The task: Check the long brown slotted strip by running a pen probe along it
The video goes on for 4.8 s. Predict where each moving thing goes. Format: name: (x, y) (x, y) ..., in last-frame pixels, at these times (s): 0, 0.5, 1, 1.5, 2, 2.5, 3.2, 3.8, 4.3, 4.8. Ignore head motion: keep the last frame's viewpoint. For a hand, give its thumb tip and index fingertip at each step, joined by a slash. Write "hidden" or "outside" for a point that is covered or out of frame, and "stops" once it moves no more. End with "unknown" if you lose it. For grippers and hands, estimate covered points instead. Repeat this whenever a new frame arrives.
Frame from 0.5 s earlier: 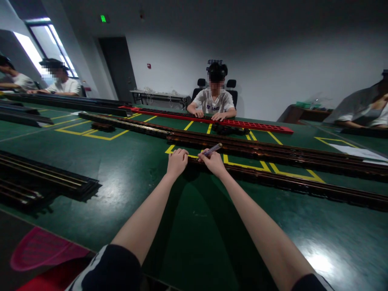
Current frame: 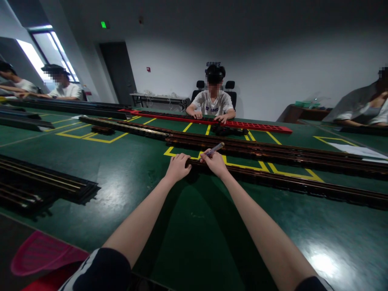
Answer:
left hand: (189, 164)/(191, 159) (187, 165)/(193, 160) (184, 166)/(189, 162) (180, 166)/(184, 162) (186, 169)/(189, 161) (193, 169)/(191, 162) (192, 169)/(191, 163) (192, 168)/(192, 164) (189, 168)/(191, 164) (187, 167)/(192, 163)

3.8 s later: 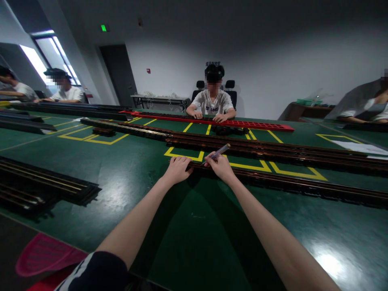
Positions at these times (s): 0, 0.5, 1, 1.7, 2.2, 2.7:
right hand: (205, 157)/(205, 161) (205, 157)/(205, 160) (205, 157)/(206, 161) (210, 158)/(210, 161) stops

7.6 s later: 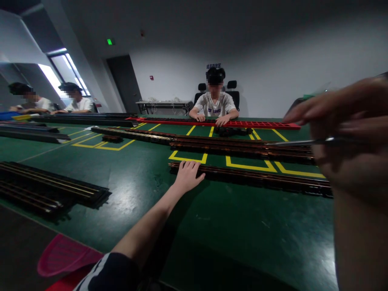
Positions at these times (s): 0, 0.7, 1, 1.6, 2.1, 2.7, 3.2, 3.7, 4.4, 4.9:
grey pen probe: (336, 141) (237, 158) (230, 158) (226, 155) (228, 156) (232, 158) (233, 157) (238, 156) stops
left hand: (203, 173)/(200, 165) (204, 172)/(206, 167) (205, 172)/(206, 168) (204, 171)/(206, 169) (204, 170)/(206, 168) (203, 172)/(208, 167) (199, 173)/(205, 166) (202, 172)/(210, 166) (213, 174)/(211, 167) (213, 174)/(211, 167)
right hand: (325, 106)/(290, 129) (221, 160)/(221, 162) (218, 161)/(220, 164) (217, 162)/(218, 163) (216, 163)/(218, 166) (218, 163)/(219, 165) (220, 163)/(221, 165) (227, 161)/(228, 164) stops

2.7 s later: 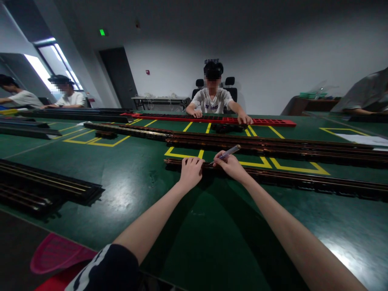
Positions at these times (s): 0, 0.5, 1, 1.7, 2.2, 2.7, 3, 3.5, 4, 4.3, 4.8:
grey pen probe: (227, 154) (229, 153) (234, 152) stops
left hand: (199, 168)/(204, 163) (195, 169)/(201, 163) (198, 168)/(206, 162) (209, 170)/(207, 163) (208, 170)/(207, 163) (209, 169)/(206, 163) (209, 169)/(206, 163) (209, 169)/(207, 163) (208, 169)/(206, 162) (208, 169)/(206, 163) (204, 168)/(207, 162)
right hand: (214, 159)/(215, 161) (216, 159)/(216, 161) (222, 157)/(224, 160) (221, 159)/(222, 161) (222, 159)/(223, 161) (222, 158)/(224, 161) (221, 160)/(224, 161) (220, 163)/(222, 163) (220, 161)/(221, 162) stops

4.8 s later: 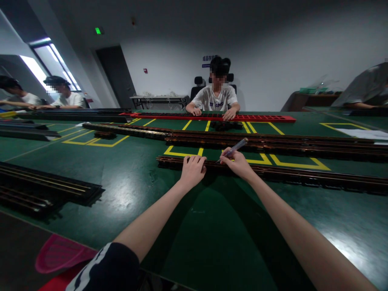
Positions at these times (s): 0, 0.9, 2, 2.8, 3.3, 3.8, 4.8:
long brown slotted strip: (269, 174) (265, 173) (265, 173) (265, 173) (264, 173) stops

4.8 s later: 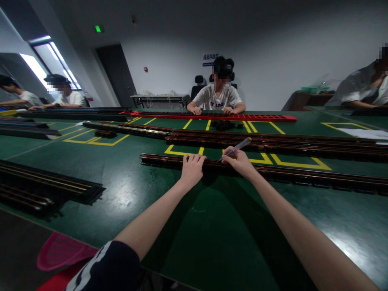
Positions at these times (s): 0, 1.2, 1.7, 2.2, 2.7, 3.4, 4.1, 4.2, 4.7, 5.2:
left hand: (200, 166)/(207, 159) (208, 167)/(209, 158) stops

